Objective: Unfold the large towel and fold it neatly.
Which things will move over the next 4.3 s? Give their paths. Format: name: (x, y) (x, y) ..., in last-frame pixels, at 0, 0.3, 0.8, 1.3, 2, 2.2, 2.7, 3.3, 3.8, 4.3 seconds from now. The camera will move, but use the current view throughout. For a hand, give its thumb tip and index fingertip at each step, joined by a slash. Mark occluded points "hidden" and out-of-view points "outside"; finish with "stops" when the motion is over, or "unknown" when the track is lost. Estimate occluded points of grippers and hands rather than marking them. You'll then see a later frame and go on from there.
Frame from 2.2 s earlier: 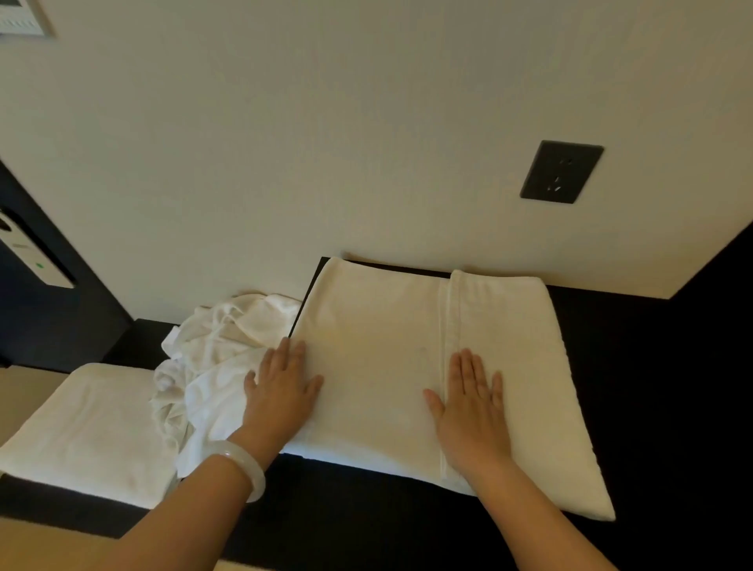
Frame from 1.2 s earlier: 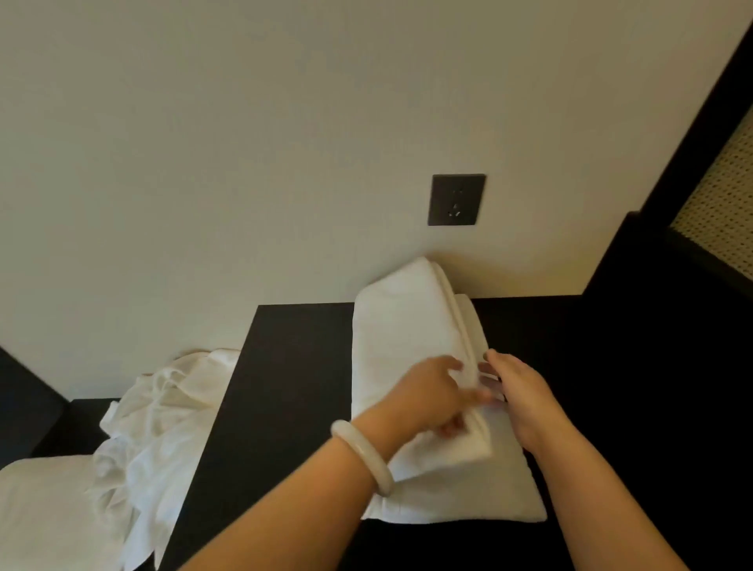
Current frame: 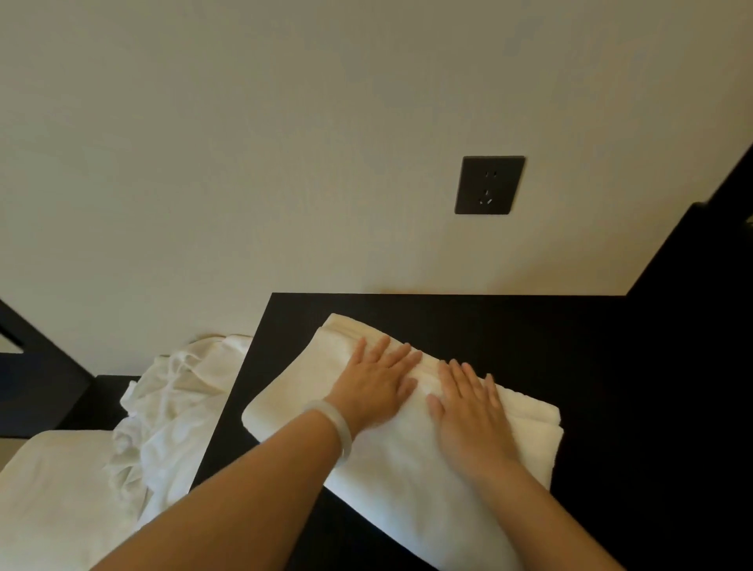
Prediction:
large white bath towel: (406, 436) (412, 449) (432, 474) (429, 475) (419, 452) (417, 450) (420, 439) (417, 422) stops
left hand: (414, 375)/(420, 346) (388, 367)/(387, 340) (341, 416)/(337, 394) (308, 429)/(312, 406) (304, 376)/(293, 383) (304, 372)/(301, 369) (300, 365)/(295, 374) (303, 362)/(298, 378) (298, 359)/(287, 365) (358, 380)/(342, 343)
right hand: (434, 390)/(448, 358) (467, 390)/(479, 369) (525, 401)/(526, 396) (527, 397)/(527, 391) (500, 369)/(505, 372) (500, 373)/(492, 362) (503, 356)/(505, 358) (504, 361)/(509, 365) (509, 342)/(528, 353) (489, 340)/(494, 320)

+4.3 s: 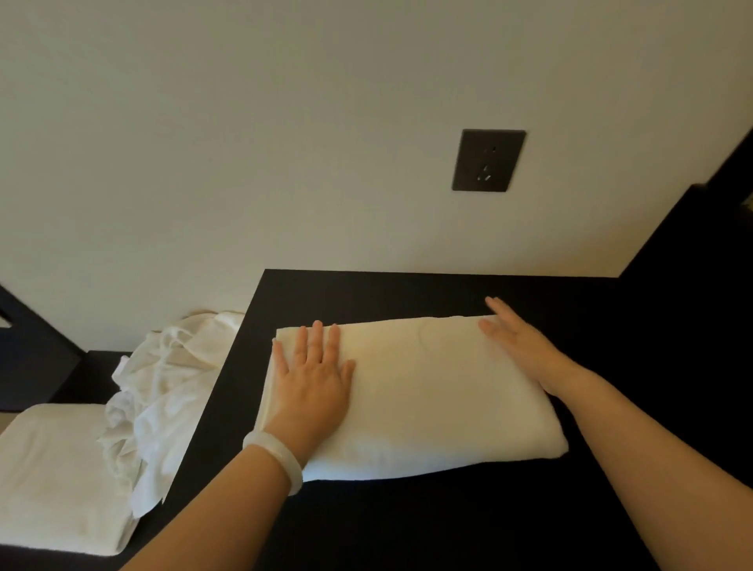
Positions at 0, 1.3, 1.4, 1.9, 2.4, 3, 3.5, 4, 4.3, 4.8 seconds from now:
left hand: (349, 356)/(334, 320) (483, 402)/(478, 356) (478, 401)/(475, 356) (478, 400)/(474, 356) (352, 371)/(347, 333) (275, 459)/(270, 459) (268, 435)/(259, 458) (357, 422)/(339, 375) (367, 407)/(358, 363) (403, 360)/(402, 323)
right hand: (480, 319)/(486, 299) (494, 402)/(508, 373) (480, 415)/(486, 380) (479, 351)/(490, 320) (368, 364)/(364, 328) (374, 362)/(368, 327) (347, 363)/(351, 326) (372, 371)/(380, 335) (385, 414)/(380, 368) (398, 365)/(405, 322)

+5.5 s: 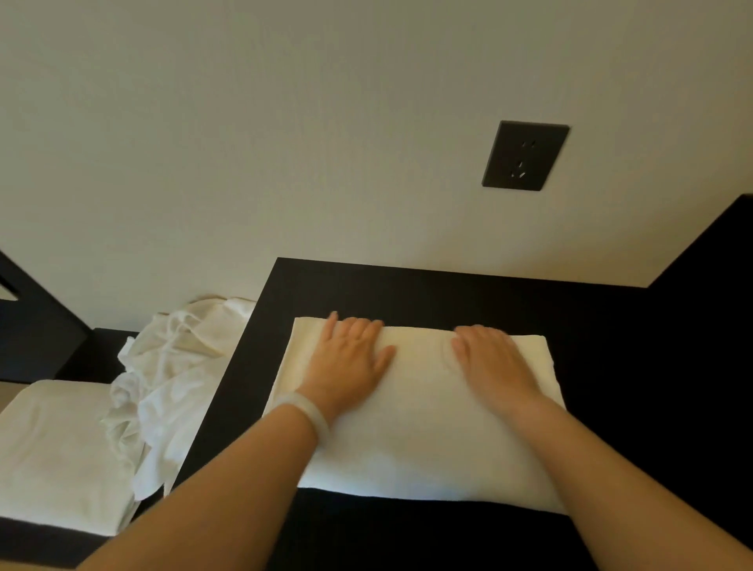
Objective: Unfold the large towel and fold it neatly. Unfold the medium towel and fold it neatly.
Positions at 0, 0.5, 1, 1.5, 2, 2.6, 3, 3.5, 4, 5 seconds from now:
large white bath towel: (421, 410) (421, 412) (417, 419) (417, 415) (393, 408) (53, 426) outside (3, 438) (19, 441) (26, 413)
medium white towel: (179, 394) (179, 394) (179, 394) (179, 394) (179, 394) (179, 394) (179, 394) (179, 394) (179, 394) (148, 394)
left hand: (388, 345)/(377, 323) (413, 375)/(415, 337) (402, 434)/(395, 377) (292, 399)/(267, 375) (270, 385)/(267, 396) outside outside outside outside (53, 432)/(68, 388)
right hand: (457, 337)/(453, 328) (411, 376)/(410, 337) (415, 428)/(426, 375) (548, 393)/(568, 380) (485, 356)/(497, 355) (158, 350)/(185, 337) (68, 453)/(95, 445) (107, 433)/(128, 424) (121, 426)/(147, 427) (124, 416)/(149, 389)

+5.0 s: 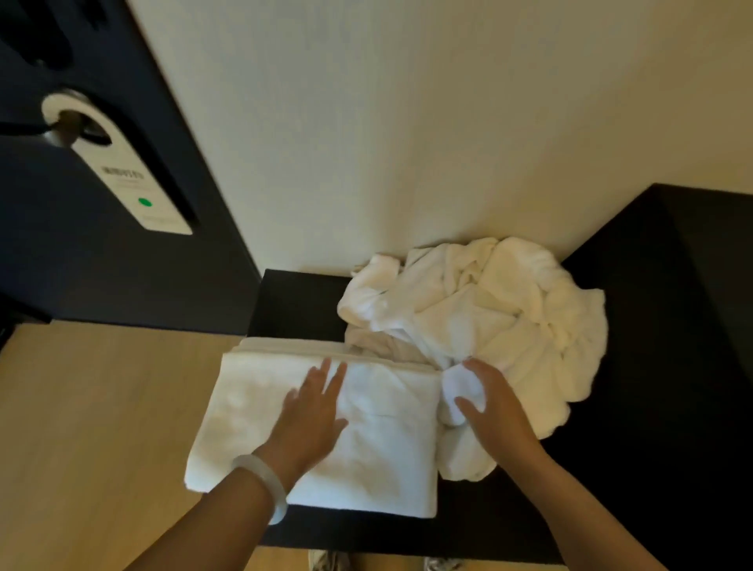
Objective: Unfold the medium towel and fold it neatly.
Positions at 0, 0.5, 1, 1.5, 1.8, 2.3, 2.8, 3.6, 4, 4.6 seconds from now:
medium white towel: (500, 371) (533, 374) outside outside outside outside outside outside outside outside
left hand: (352, 414)/(344, 357) (495, 396)/(469, 343) (670, 184)/(669, 182) outside outside outside outside outside outside outside
right hand: (455, 395)/(465, 360) (508, 359)/(543, 344) outside outside outside outside outside outside outside outside

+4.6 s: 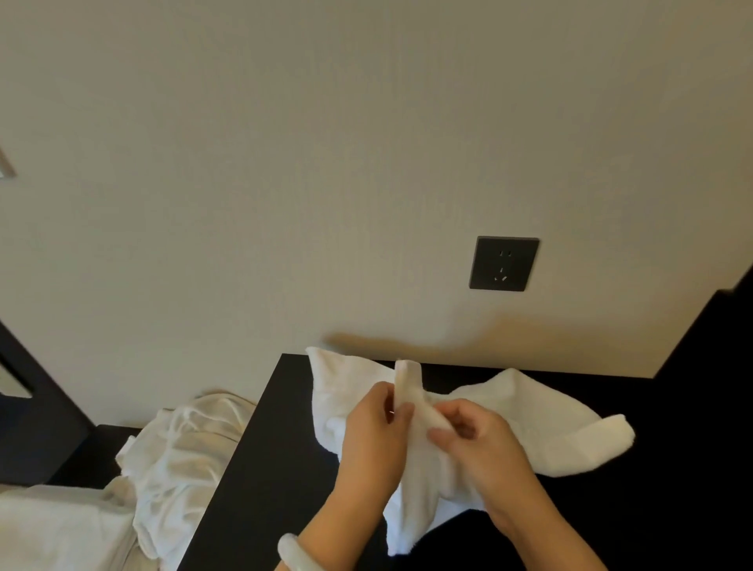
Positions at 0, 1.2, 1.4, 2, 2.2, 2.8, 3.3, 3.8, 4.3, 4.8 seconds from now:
medium white towel: (441, 436) (466, 373) (491, 348) (443, 268) (434, 266) (474, 245) (462, 230) (423, 441) (419, 496) (418, 506)
left hand: (407, 394)/(408, 399) (395, 378)/(388, 382) (329, 357)/(329, 362) (283, 160)/(296, 169) (238, 71)/(247, 82) outside outside (268, 446)/(280, 433) outside outside
right hand: (428, 424)/(426, 410) (508, 291)/(507, 280) (567, 235)/(580, 224) (642, 180)/(657, 182) (637, 183)/(644, 182) outside outside (555, 454)/(565, 454) outside outside

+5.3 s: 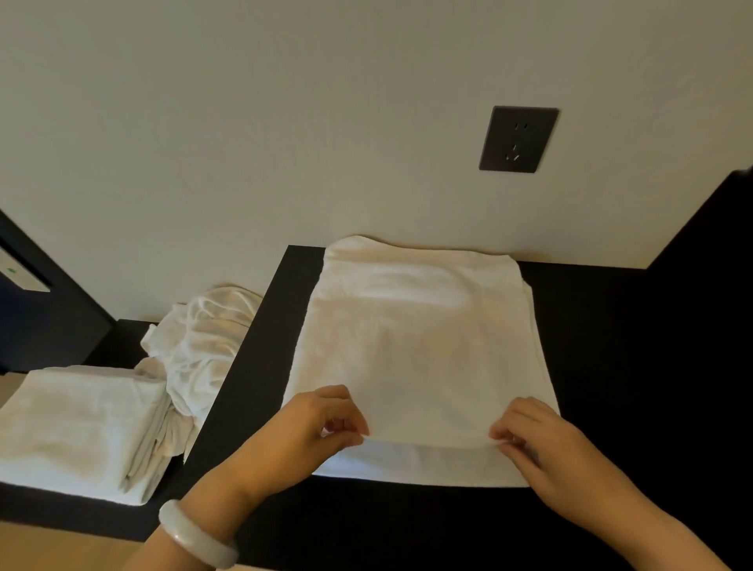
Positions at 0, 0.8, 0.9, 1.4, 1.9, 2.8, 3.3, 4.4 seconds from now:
medium white towel: (421, 359) (421, 372) (419, 376) (420, 369) (418, 353) (418, 352) (418, 353) (417, 370)
left hand: (362, 435)/(371, 436) (356, 488)/(362, 488) (362, 481)/(365, 485) (364, 397)/(362, 365) (318, 277)/(314, 300) (331, 275)/(328, 279) (331, 273)/(339, 266) (308, 327)/(309, 341)
right hand: (493, 450)/(488, 452) (487, 494)/(487, 482) (479, 481)/(483, 477) (473, 387)/(469, 366) (524, 292)/(532, 309) (508, 296)/(511, 301) (523, 288)/(522, 303) (525, 361)/(531, 366)

